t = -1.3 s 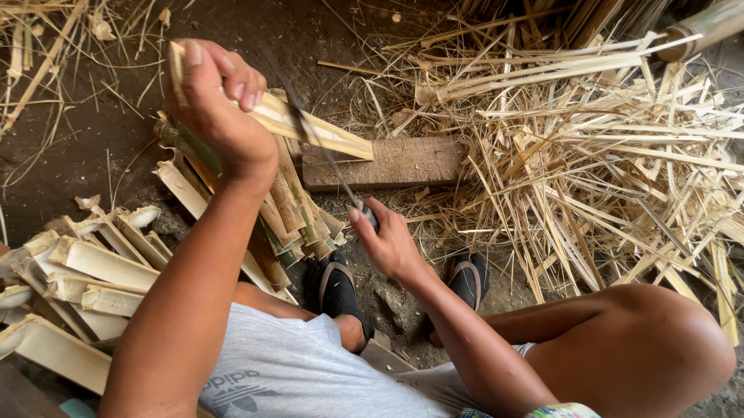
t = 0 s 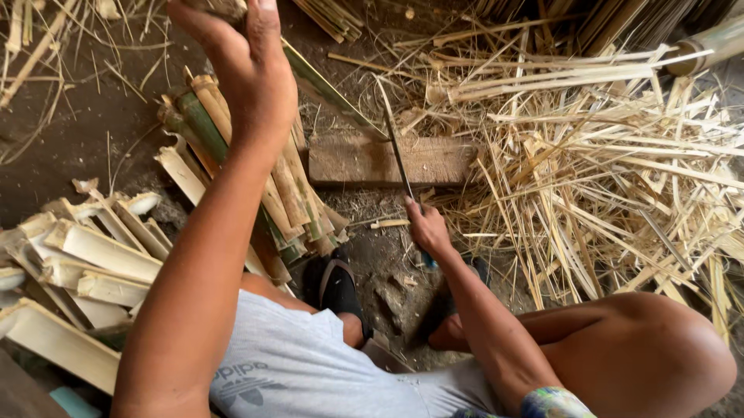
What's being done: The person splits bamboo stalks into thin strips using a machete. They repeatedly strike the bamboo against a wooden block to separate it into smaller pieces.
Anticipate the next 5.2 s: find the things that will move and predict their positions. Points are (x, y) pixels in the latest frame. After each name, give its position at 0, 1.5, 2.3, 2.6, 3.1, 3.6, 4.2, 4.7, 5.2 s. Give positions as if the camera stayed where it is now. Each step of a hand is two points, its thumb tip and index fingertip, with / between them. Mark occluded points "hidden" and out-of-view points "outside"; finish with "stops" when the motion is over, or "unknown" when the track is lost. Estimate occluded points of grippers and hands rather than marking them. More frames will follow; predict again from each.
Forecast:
machete: (398, 157) (407, 159) (367, 188) (281, 214) (244, 228) (246, 243) (242, 243) (339, 186) (388, 173)
split bamboo piece with green skin: (305, 72) (314, 99) (225, 123) (209, 174) (227, 166) stops
split tan bamboo piece: (186, 180) (186, 180) (186, 180) (186, 180) (186, 180) (94, 269) outside (221, 245) (332, 94)
left hand: (259, 11)/outside (254, 13)/(280, 38) (211, 51)/(211, 56) (232, 216)/(226, 213) (246, 260)/(238, 267) (239, 245)/(239, 256) (170, 259)/(161, 252) (279, 202)/(258, 210) (310, 91)/(302, 62)
right hand: (407, 195)/(408, 214) (418, 201)/(423, 227) (381, 226)/(388, 245) (312, 256)/(327, 274) (285, 260)/(298, 272) (287, 274)/(307, 284) (282, 279)/(307, 276) (356, 235)/(378, 239) (402, 216)/(405, 230)

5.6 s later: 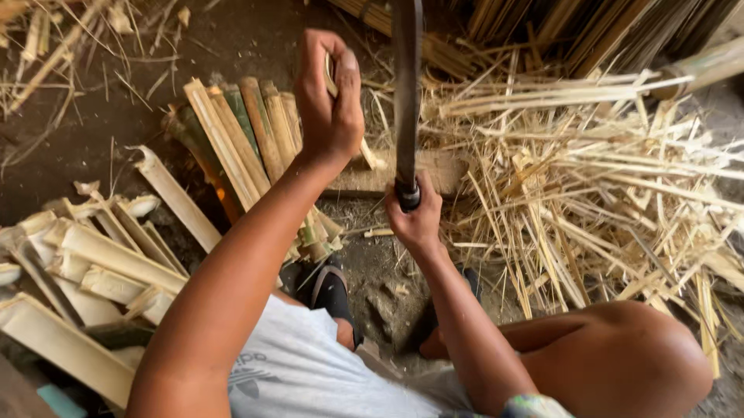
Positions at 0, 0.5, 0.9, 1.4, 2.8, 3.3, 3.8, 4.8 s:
machete: (406, 104) (384, 169) (451, 123) (470, 147) (466, 148) (442, 124) (468, 124) (411, 147)
split tan bamboo piece: (358, 134) (344, 54) (361, 124) (436, 168) (434, 158) (425, 153) (440, 148) (409, 127)
left hand: (349, 50)/(349, 53) (365, 33)/(362, 36) (381, 112)/(359, 98) (432, 176)/(421, 152) (427, 162)/(417, 149) (416, 157)/(410, 153) (427, 155)/(419, 146) outside
right hand: (392, 193)/(403, 191) (388, 218)/(392, 211) (436, 160)/(448, 140) (455, 225)/(459, 197) (460, 227)/(483, 213) (451, 215)/(471, 203) (462, 214)/(487, 204) (438, 218)/(446, 212)

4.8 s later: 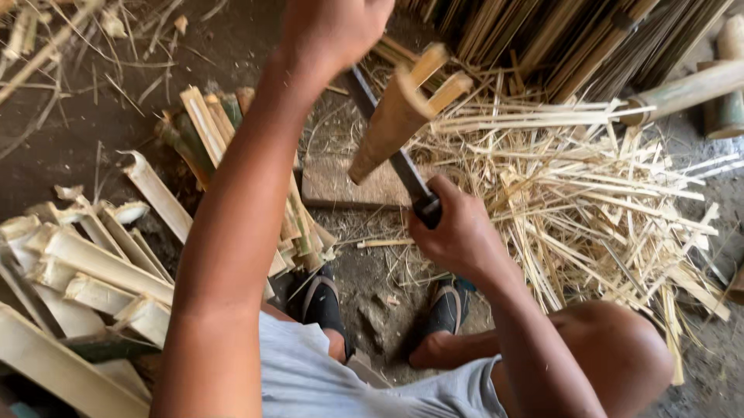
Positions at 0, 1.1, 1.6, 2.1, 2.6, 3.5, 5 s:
machete: (393, 151) (354, 138) (375, 195) (370, 163) (371, 186) (355, 140) (397, 183)
split tan bamboo piece: (389, 125) (364, 110) (367, 107) (368, 138) (348, 107) (355, 151) (335, 139)
left hand: outside/(370, 6) (357, 91)/(365, 43) (371, 71)/(388, 32) (346, 60)/(370, 22) (347, 60)/(356, 14) (342, 120)/(330, 137) (299, 102)/(287, 125)
right hand: (418, 219)/(427, 214) (361, 208)/(375, 201) (366, 206)/(377, 201) (371, 209)/(377, 204) (374, 224)/(381, 220) (376, 241)/(391, 232) (406, 229)/(410, 218)

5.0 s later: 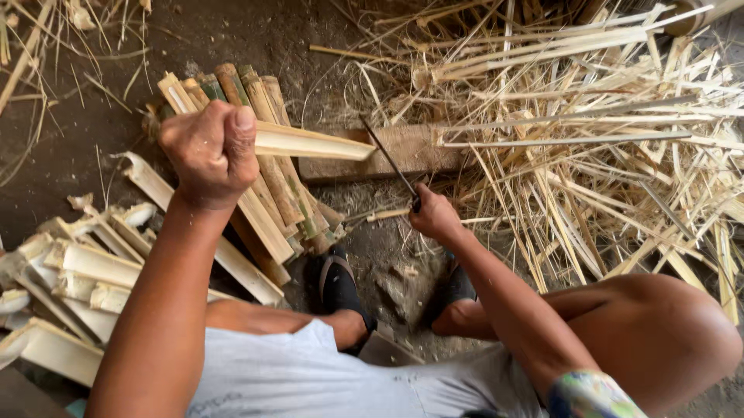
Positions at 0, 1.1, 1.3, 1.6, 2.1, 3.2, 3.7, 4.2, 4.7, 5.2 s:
machete: (392, 163) (343, 142) (350, 157) (363, 163) (337, 132) (378, 176) (407, 173) (307, 135) (299, 147) (371, 169)
split tan bamboo piece: (296, 142) (300, 109) (311, 128) (306, 124) (292, 114) (283, 168) (296, 87) (295, 120) (285, 128) (263, 108)
left hand: (241, 110)/(240, 134) (314, 103)/(297, 100) (293, 93)/(271, 101) (288, 95)/(262, 103) (312, 100)/(280, 101) (274, 104)/(279, 128) (328, 116)/(336, 95) (203, 32)/(239, 64) (205, 58)/(215, 84) (126, 32)/(194, 26)
right hand: (408, 211)/(411, 198) (378, 253)/(387, 241) (378, 246)/(384, 234) (384, 226)/(386, 218) (360, 230)/(369, 218) (392, 232)/(399, 222) (406, 224)/(418, 214) (345, 226)/(356, 216) (342, 234)/(353, 221) (379, 226)/(387, 211)

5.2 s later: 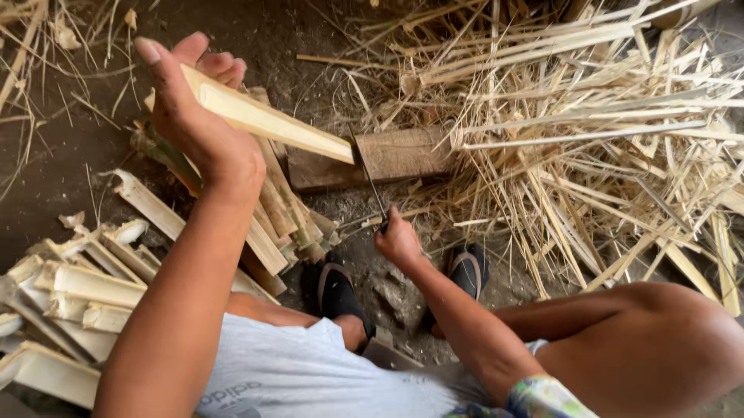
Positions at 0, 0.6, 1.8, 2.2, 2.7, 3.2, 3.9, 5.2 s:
machete: (370, 176) (377, 179) (349, 143) (368, 159) (363, 174) (371, 176) (361, 176) (373, 167)
split tan bamboo piece: (265, 120) (291, 151) (279, 100) (278, 114) (212, 132) (29, 271) (167, 216) (167, 216)
split pale bamboo piece: (163, 217) (163, 217) (163, 217) (163, 217) (163, 217) (163, 217) (31, 314) (231, 198)
left hand: (140, 53)/(200, 46) (225, 86)/(272, 116) (293, 77)/(268, 70) (263, 45)/(236, 46) (280, 101)/(252, 93) (204, 219)/(186, 225) (200, 263)/(172, 278) (240, 142)/(185, 96)

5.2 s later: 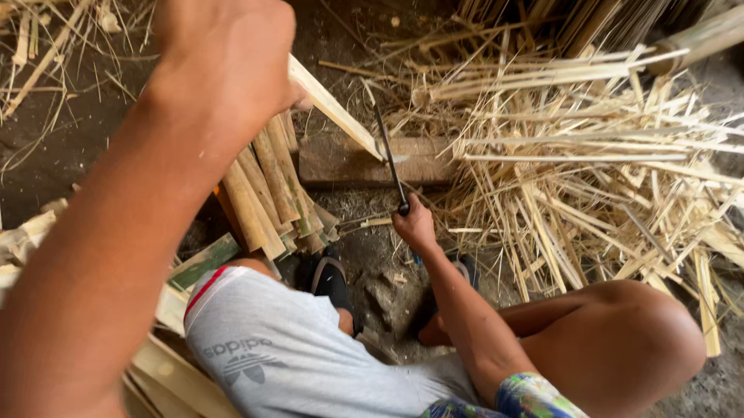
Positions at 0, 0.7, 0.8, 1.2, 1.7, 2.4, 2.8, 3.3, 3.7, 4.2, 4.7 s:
machete: (389, 157) (389, 161) (389, 165) (447, 61) (473, 70) (477, 78) (474, 87) (475, 94) (516, 106) (499, 77) (425, 71)
split pale bamboo piece: (325, 102) (326, 60) (330, 61) (380, 91) (416, 121) (420, 124) (427, 117) (433, 122) (453, 124) (426, 122) (432, 32)
left hand: (290, 99)/(250, 51) (342, 8)/outside (343, 33)/outside (405, 132)/(393, 113) (427, 150)/(418, 115) (430, 150)/(415, 120) (426, 147)/(406, 129) (428, 147)/(413, 130) (424, 132)/(409, 121) (367, 29)/(340, 52) unknown
right hand: (397, 211)/(406, 208) (395, 201)/(406, 194) (397, 199)/(410, 193) (444, 158)/(455, 145) (470, 199)/(478, 182) (473, 206)/(491, 176) (478, 202)/(517, 188) (476, 193)/(510, 178) (500, 210)/(533, 187) (511, 204)/(534, 173) (453, 161)/(465, 141)

